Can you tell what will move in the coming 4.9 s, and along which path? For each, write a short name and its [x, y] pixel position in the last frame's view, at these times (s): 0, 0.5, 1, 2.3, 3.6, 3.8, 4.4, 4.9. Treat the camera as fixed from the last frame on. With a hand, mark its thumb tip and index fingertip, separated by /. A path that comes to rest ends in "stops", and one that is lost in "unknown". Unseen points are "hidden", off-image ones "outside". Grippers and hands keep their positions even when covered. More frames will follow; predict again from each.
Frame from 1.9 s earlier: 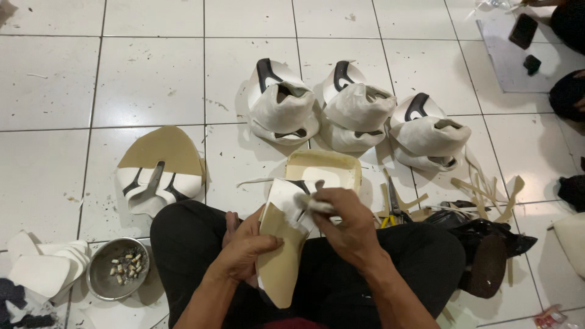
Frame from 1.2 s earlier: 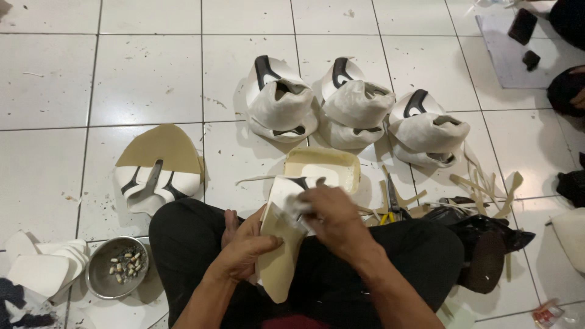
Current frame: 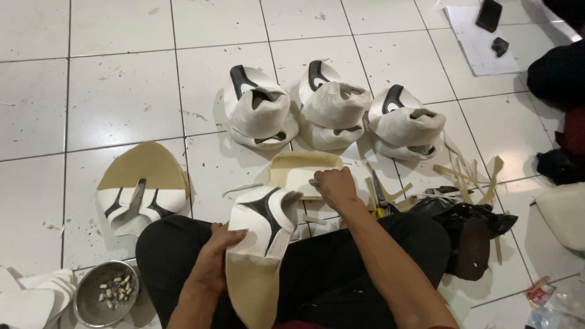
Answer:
white, black and tan shoe upper: [261, 247] [266, 239] [266, 239] [267, 233] [278, 189] [275, 190] [278, 193] [269, 178]
small glue applicator brush: [315, 183] [332, 178] [305, 232] [313, 185] [315, 182] [319, 192] [307, 201] [342, 151]
left hand: [238, 237]/[248, 221] [258, 217]/[262, 200] [256, 218]/[263, 208] [253, 217]/[251, 204] [279, 171]/[279, 166] [277, 166]/[273, 163] [279, 171]/[281, 165] [267, 193]/[268, 162]
right hand: [326, 190]/[323, 190] [331, 189]/[332, 178] [305, 244]/[303, 232] [309, 199]/[308, 183] [311, 195]/[311, 179] [313, 202]/[313, 186] [305, 212]/[300, 205] [325, 159]/[330, 145]

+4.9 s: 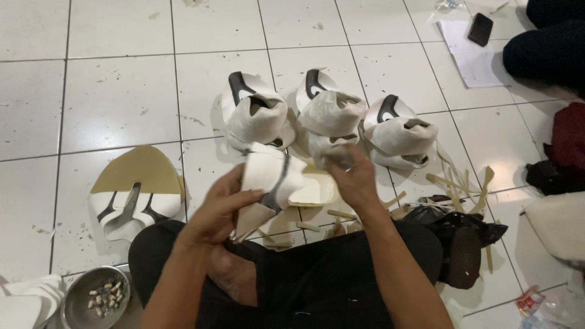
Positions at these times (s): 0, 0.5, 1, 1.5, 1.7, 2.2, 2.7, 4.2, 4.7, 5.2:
white, black and tan shoe upper: [267, 186] [266, 196] [271, 197] [273, 205] [274, 202] [267, 203] [252, 205] [266, 211] [263, 212] [257, 199]
small glue applicator brush: [339, 159] [314, 184] [307, 198] [304, 197] [289, 226] [307, 182] [308, 187] [288, 213] [276, 221] [309, 184]
left hand: [265, 200]/[267, 170] [273, 191]/[276, 192] [273, 183]/[276, 194] [262, 190]/[264, 199] [268, 184]/[264, 196] [267, 186]/[268, 193] [248, 198]/[251, 205] [266, 197]/[275, 202] [259, 197]/[271, 202] [254, 222]/[253, 205]
right hand: [322, 167]/[328, 153] [316, 192]/[317, 191] [303, 212]/[300, 195] [303, 209]/[300, 194] [288, 228]/[280, 218] [303, 193]/[302, 177] [317, 193]/[313, 193] [287, 222]/[276, 212] [278, 233]/[271, 222] [313, 194]/[311, 188]

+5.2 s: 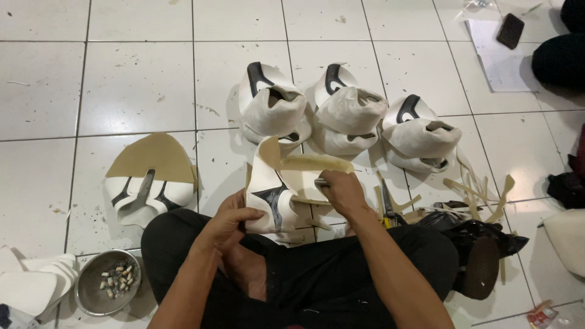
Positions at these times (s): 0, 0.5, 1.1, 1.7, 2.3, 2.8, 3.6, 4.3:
white, black and tan shoe upper: [270, 194] [273, 223] [267, 196] [268, 196] [276, 196] [265, 193] [255, 187] [263, 192]
small glue applicator brush: [321, 182] [323, 184] [299, 217] [300, 220] [314, 198] [321, 210] [321, 210] [325, 182]
left hand: [266, 217]/[265, 200] [253, 189]/[232, 219] [271, 214]/[275, 209] [275, 221]/[276, 205] [278, 228]/[275, 212] [268, 226]/[267, 209] [263, 218]/[256, 200] [253, 203]/[258, 195]
right hand: [325, 192]/[323, 186] [327, 192]/[326, 187] [302, 228]/[296, 214] [302, 228]/[296, 218] [308, 206]/[310, 194] [319, 223]/[317, 205] [313, 223]/[311, 208] [326, 193]/[325, 186]

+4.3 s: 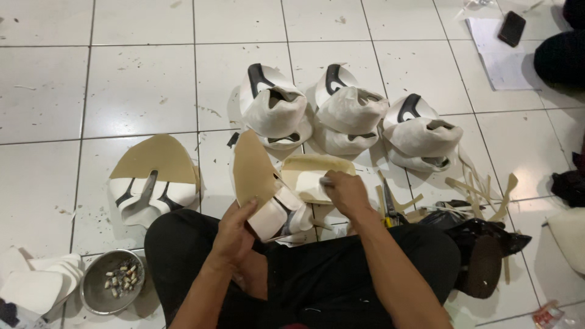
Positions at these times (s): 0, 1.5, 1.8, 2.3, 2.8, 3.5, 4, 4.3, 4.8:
white, black and tan shoe upper: [265, 192] [270, 193] [274, 198] [280, 201] [280, 202] [274, 196] [281, 204] [282, 202] [275, 192]
small glue applicator brush: [326, 182] [304, 197] [307, 223] [301, 223] [286, 257] [274, 267] [310, 217] [301, 211] [294, 216]
left hand: [255, 203]/[260, 195] [254, 195]/[274, 192] [258, 194]/[269, 193] [261, 201]/[278, 198] [262, 204]/[278, 201] [253, 196]/[273, 189] [259, 201]/[281, 200] [265, 204]/[277, 198] [256, 198]/[271, 192]
right hand: [328, 192]/[327, 186] [302, 208]/[300, 192] [307, 235]/[301, 220] [305, 228]/[292, 216] [299, 264]/[281, 260] [281, 271]/[274, 265] [309, 225]/[304, 209] [303, 224]/[295, 211] [304, 236]/[289, 222]

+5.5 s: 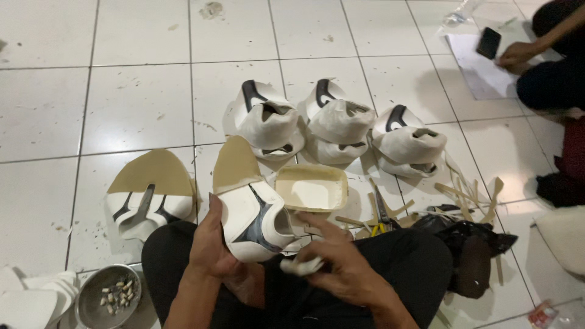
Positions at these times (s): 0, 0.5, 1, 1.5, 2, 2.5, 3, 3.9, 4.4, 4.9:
white, black and tan shoe upper: [249, 203] [307, 244] [314, 282] [303, 290] [290, 289] [307, 262] [286, 253] [281, 258] [264, 262] [270, 271]
small glue applicator brush: [303, 266] [365, 250] [402, 293] [331, 258] [342, 270] [358, 227] [382, 235] [348, 239] [348, 254] [340, 259]
left hand: [216, 199]/[245, 187] [254, 249]/[235, 223] [306, 263]/[307, 237] [293, 255]/[304, 224] [294, 226]/[292, 241] [277, 226]/[290, 222] [245, 224]/[260, 234] [256, 244]/[263, 254] [228, 245]/[244, 235] [232, 256]/[242, 258]
right hand: [304, 280]/[299, 269] [354, 269]/[360, 253] [385, 306]/[388, 294] [316, 271]/[325, 262] [341, 284]/[340, 268] [354, 234]/[351, 232] [395, 235]/[379, 222] [339, 252]/[344, 244] [350, 262]/[347, 250] [326, 276]/[328, 262]

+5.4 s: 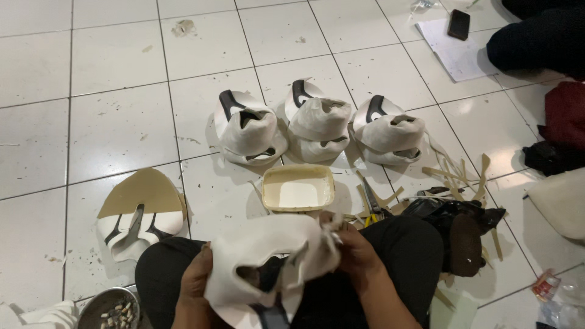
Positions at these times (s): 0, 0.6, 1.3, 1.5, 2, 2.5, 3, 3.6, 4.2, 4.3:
white, black and tan shoe upper: [267, 270] [238, 251] [252, 242] [259, 242] [271, 249] [261, 245] [265, 248] [265, 243] [265, 254] [266, 255]
small glue applicator brush: [333, 230] [310, 185] [319, 182] [299, 218] [284, 193] [290, 219] [301, 224] [294, 248] [303, 225] [313, 219]
left hand: [213, 251]/[231, 247] [219, 259]/[230, 223] [244, 242]/[245, 209] [251, 251]/[254, 211] [262, 258]/[269, 214] [248, 255]/[255, 210] [243, 254]/[254, 212] [240, 226]/[252, 206] [240, 231]/[257, 213] [241, 232]/[257, 213]
right hand: [332, 241]/[328, 232] [311, 195]/[317, 194] [312, 191]/[316, 187] [296, 227]/[300, 211] [279, 215]/[279, 199] [301, 238]/[288, 225] [298, 237]/[297, 222] [299, 258]/[286, 243] [297, 238]/[296, 222] [299, 230]/[301, 216]

